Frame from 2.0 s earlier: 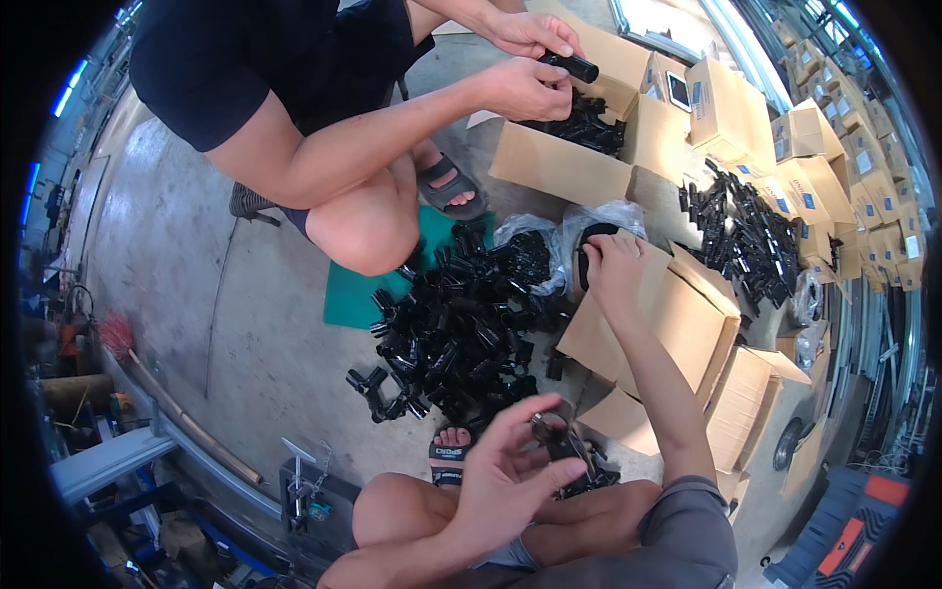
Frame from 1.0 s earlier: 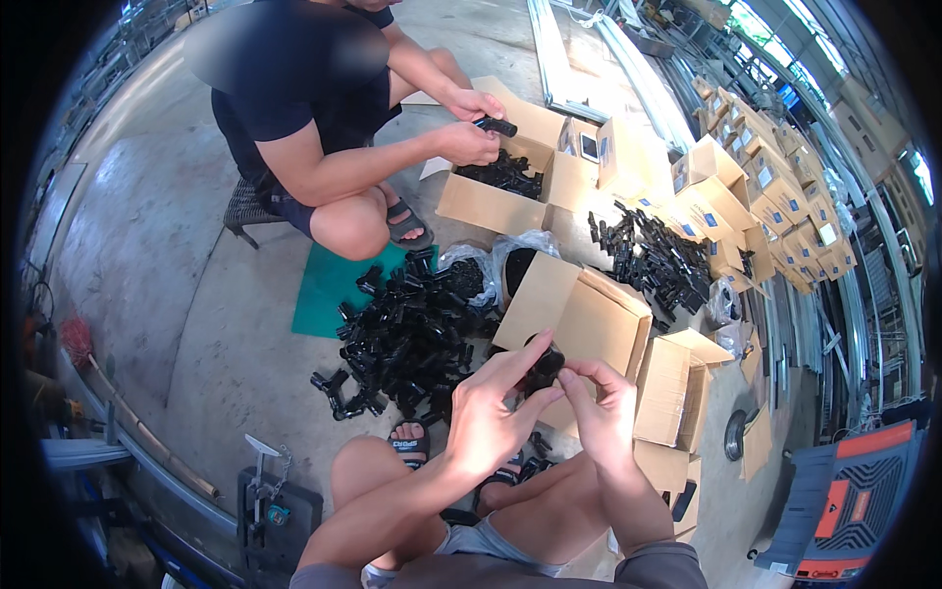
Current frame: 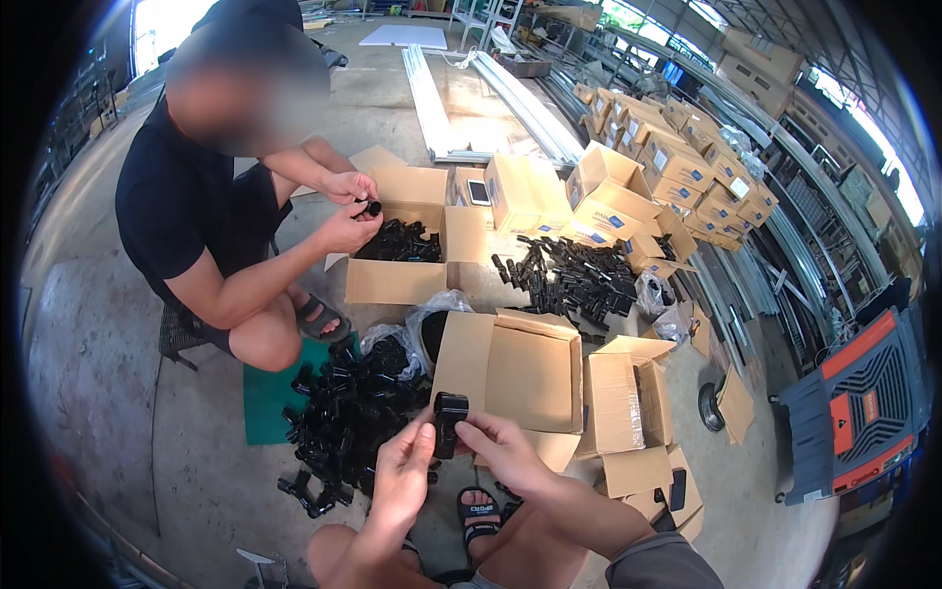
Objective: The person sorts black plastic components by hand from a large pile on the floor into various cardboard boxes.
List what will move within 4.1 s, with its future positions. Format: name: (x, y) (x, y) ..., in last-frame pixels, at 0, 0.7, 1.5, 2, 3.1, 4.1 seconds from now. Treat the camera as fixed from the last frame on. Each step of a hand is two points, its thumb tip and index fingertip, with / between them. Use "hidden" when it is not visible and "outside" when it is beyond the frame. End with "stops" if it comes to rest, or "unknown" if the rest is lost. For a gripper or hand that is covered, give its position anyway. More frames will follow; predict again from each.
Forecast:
black pipe joint clamp: (449, 423) (425, 415) (273, 410) (319, 396) (376, 395) (426, 399)
small black nut: hidden hidden hidden hidden (408, 397) (443, 411)
left hand: (435, 428)/(430, 403) (400, 420)/(422, 409) (258, 420)/(278, 404) (299, 403)/(321, 394) (367, 407)/(366, 389) (427, 431)/(412, 391)
right hand: (458, 428)/(445, 422) (524, 533)/(527, 543) (510, 462)/(515, 475) (399, 370)/(395, 368) (410, 405)/(409, 387) (445, 420)/(444, 410)

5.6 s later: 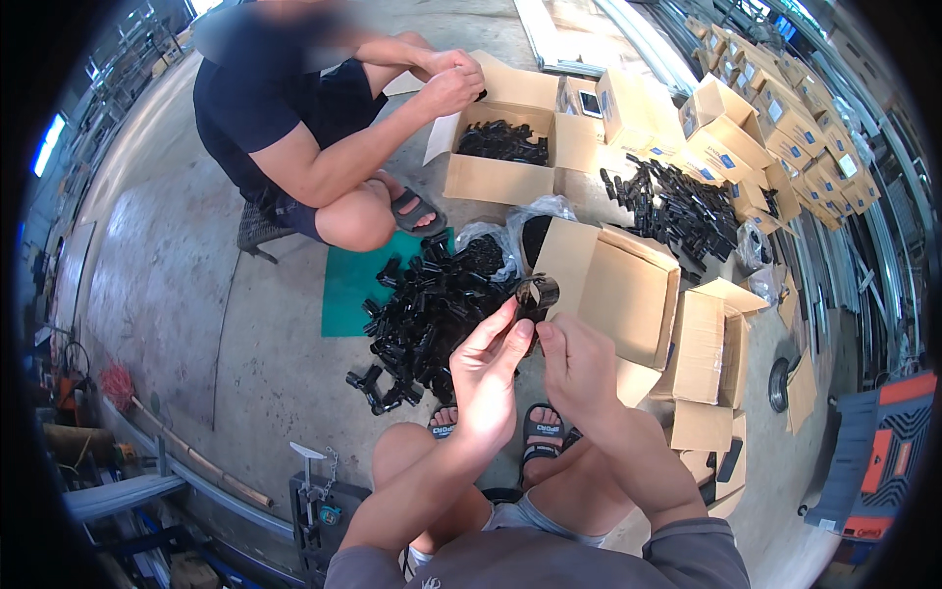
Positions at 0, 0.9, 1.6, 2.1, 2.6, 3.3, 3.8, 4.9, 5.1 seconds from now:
black pipe joint clamp: (536, 302) (530, 306) (535, 304) (531, 305) (529, 301) (531, 302) (529, 303) (537, 301) (512, 295)
right hand: (542, 325)/(550, 342) (553, 322)/(552, 307) (566, 319)/(555, 305) (558, 328)/(559, 311) (552, 327)/(555, 311) (551, 328)/(551, 313) (548, 332)/(552, 314) (548, 327)/(554, 332) (523, 320)/(535, 320)

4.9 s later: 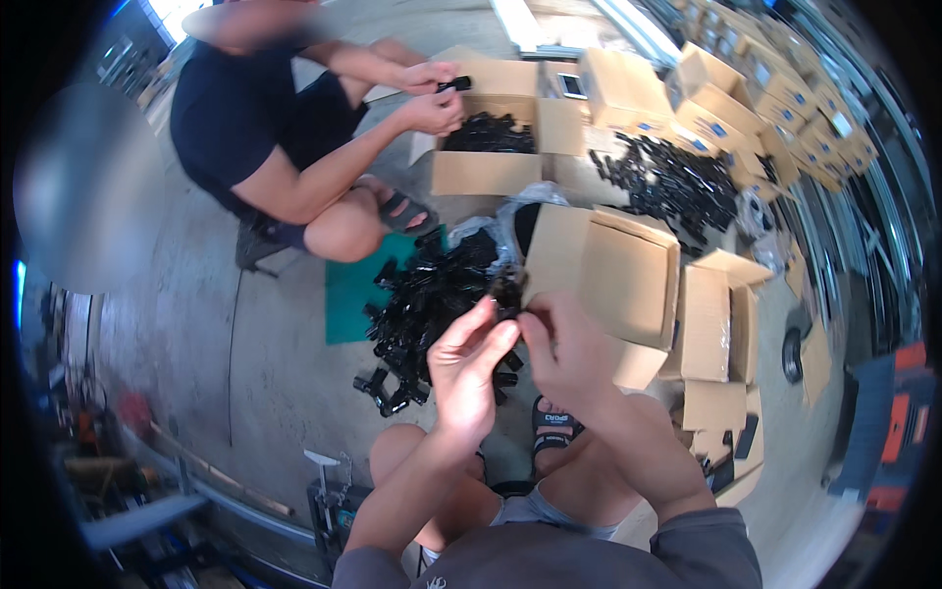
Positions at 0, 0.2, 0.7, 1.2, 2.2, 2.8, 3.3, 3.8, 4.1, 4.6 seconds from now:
black pipe joint clamp: (508, 294) (484, 292) (526, 294) (618, 428) hidden hidden hidden hidden hidden hidden
left hand: (506, 334)/(489, 301) (482, 333)/(482, 312) (512, 333)/(506, 296) (500, 344)/(502, 303) (466, 328)/(466, 294) (466, 334)/(469, 298) (463, 343)/(467, 303) (450, 347)/(456, 304) (457, 347)/(463, 303) (457, 348)/(464, 305)
right hand: (520, 320)/(530, 323) (497, 315)/(510, 314) (524, 294)/(523, 295) (630, 415)/(637, 419) (684, 485)/(714, 474) (679, 484)/(706, 477) (688, 485)/(712, 479) (690, 483)/(719, 466) (684, 485)/(715, 468) (686, 456)/(717, 452)

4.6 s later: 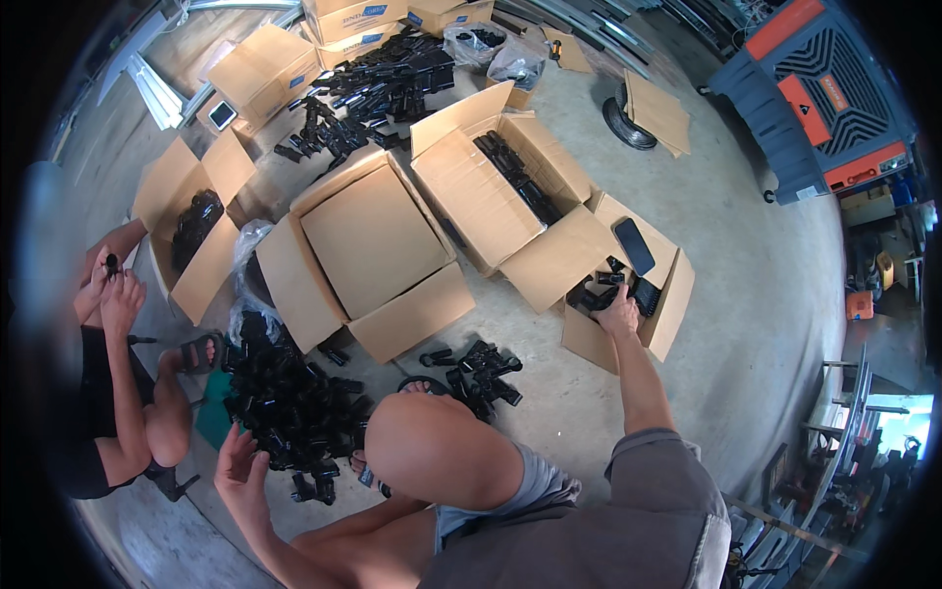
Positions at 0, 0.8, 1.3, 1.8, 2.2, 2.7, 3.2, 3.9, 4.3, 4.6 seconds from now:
stack of black clamp halves: (599, 297) (614, 274) (379, 269) (383, 274) (358, 276) (370, 268) stops
black clamp half: hidden hidden hidden hidden hidden (359, 278) (356, 262) (257, 419) (247, 441) (251, 454)
black clamp half: hidden hidden hidden hidden hidden hidden (351, 274) (219, 456) (238, 458) (252, 465)
left hand: (262, 458)/(236, 424) (272, 479)/(242, 443) (282, 470)/(254, 442) (304, 474)/(273, 439) (303, 475)/(272, 443) (302, 470)/(274, 440) (299, 466)/(267, 437) (230, 464)/(213, 437) (262, 473)/(233, 441) (273, 476)/(238, 448)
right hand: (593, 314)/(622, 284) (596, 289)/(610, 259) (396, 278)/(381, 243) (403, 264)/(387, 255) (371, 271)/(370, 256) (374, 291)/(372, 280) (358, 279)/(361, 275) (265, 440)/(244, 409) (261, 462)/(235, 426) (270, 470)/(239, 439)

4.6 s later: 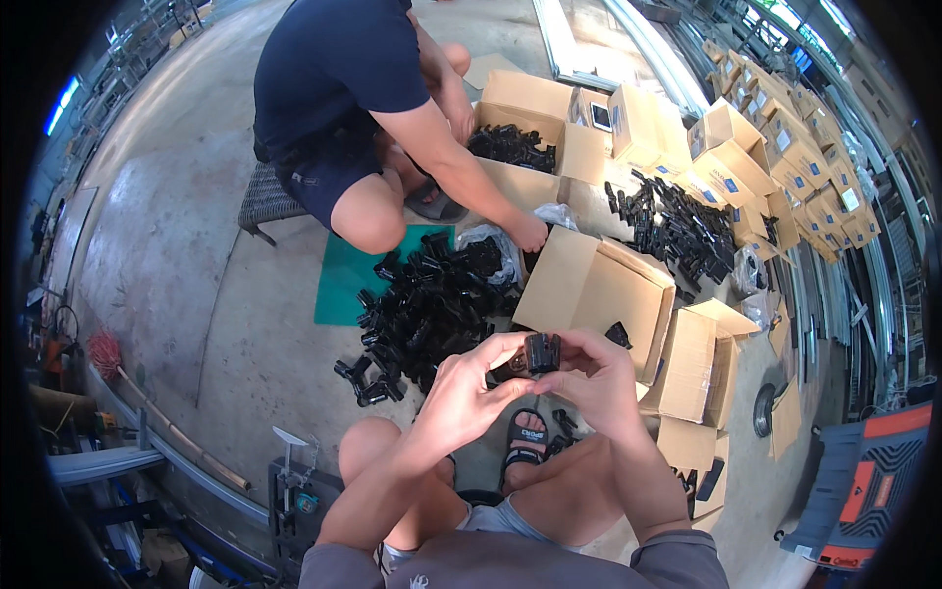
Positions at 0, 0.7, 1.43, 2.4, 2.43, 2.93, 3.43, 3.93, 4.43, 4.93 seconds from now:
black clamp half: (540, 355) (537, 370) (495, 344) (485, 324) (484, 318) (493, 330) (530, 347) (540, 341) (538, 315) (529, 328)
black clamp half: (523, 359) (532, 371) (491, 345) (480, 324) (479, 318) (486, 332) (524, 347) (535, 342) (535, 315) (523, 328)
small black bolt: hidden hidden hidden hidden hidden (541, 329) (552, 345) hidden hidden hidden
left hand: (534, 385)/(531, 338) (540, 396)/(547, 342) (501, 340)/(490, 318) (490, 325)/(476, 293) (486, 321)/(473, 287) (498, 360)/(480, 277) (544, 381)/(526, 304) (551, 370)/(540, 299) (531, 353)/(506, 280) (513, 337)/(528, 321)
right hand: (539, 379)/(543, 337) (545, 382)/(544, 339) (531, 259)/(532, 259) (536, 225)/(538, 223) (535, 229)/(535, 227) (553, 346)/(555, 327) (553, 354)/(553, 339) (562, 344)/(560, 330) (537, 341)/(529, 334) (536, 340)/(528, 326)

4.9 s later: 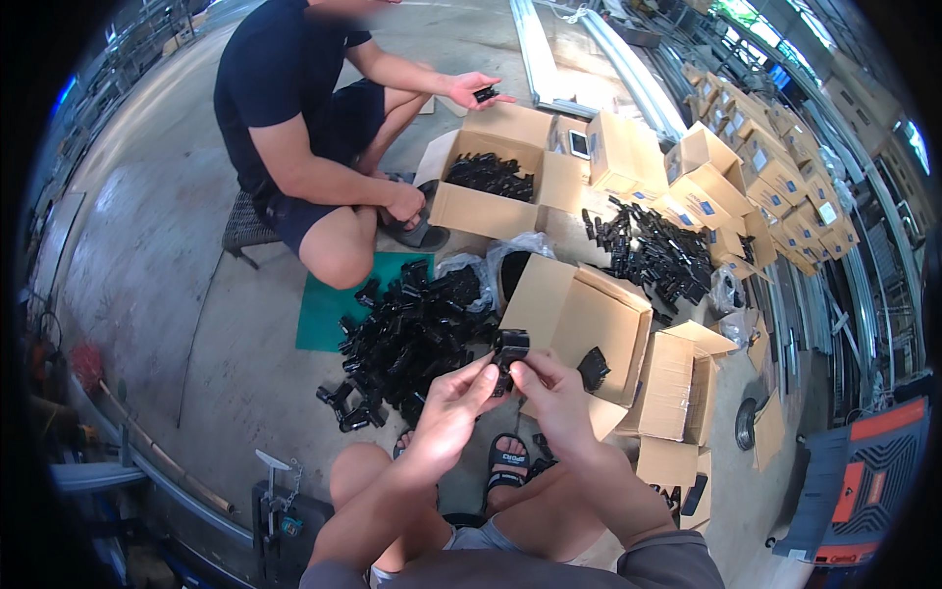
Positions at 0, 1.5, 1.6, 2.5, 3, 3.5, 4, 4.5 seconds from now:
black clamp half: (509, 356) (497, 362) (500, 373) (391, 323) (409, 320) (419, 320) (398, 330) (400, 329)
black clamp half: (503, 356) (492, 363) (496, 374) (389, 323) (407, 320) (416, 320) (396, 329) (398, 329)
left hand: (495, 366)/(508, 350) (508, 393)/(503, 366) (495, 388)/(492, 365) (377, 327)/(402, 328) (390, 325)/(408, 323) (404, 328)/(426, 330) (377, 335)/(400, 336) (377, 333)/(402, 332)
right hand: (517, 367)/(509, 354) (514, 354)/(511, 362) (508, 352)/(507, 362) (458, 302)/(456, 300) (463, 297)/(463, 294) (491, 292)/(492, 292) (468, 298)/(468, 295) (460, 295)/(463, 291)

